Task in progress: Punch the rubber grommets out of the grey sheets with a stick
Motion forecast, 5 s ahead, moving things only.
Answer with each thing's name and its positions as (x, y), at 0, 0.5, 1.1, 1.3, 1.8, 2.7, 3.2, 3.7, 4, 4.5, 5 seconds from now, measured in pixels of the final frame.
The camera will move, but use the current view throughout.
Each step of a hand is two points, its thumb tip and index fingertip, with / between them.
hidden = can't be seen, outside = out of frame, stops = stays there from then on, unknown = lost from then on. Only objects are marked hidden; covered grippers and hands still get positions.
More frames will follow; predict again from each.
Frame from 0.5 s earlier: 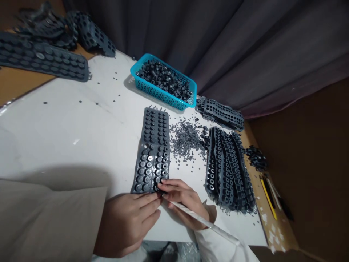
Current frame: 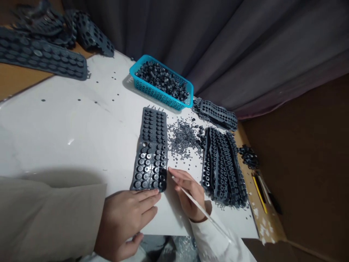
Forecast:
thin white stick: (200, 207) (193, 217) (208, 193) (196, 203) (194, 206) (191, 214) (191, 190) (189, 206) (185, 204) (189, 194) (195, 187)
right hand: (176, 188)/(171, 181) (164, 200)/(160, 199) (185, 175)/(182, 172) (168, 192)/(164, 188) (167, 192)/(163, 188) (174, 179)/(170, 174) (168, 178)/(165, 177) (164, 182)/(160, 183) (171, 174)/(165, 170) (165, 177)/(163, 175) (179, 162)/(175, 156)

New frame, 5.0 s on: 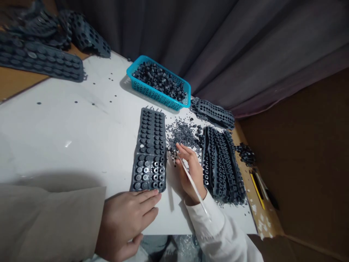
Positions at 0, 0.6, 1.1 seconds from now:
thin white stick: (194, 186) (188, 188) (187, 183)
left hand: (140, 233)/(158, 212) (143, 234)/(158, 213) (140, 241)/(158, 213)
right hand: (178, 162)/(174, 156) (165, 171)/(163, 170) (177, 159)/(174, 152)

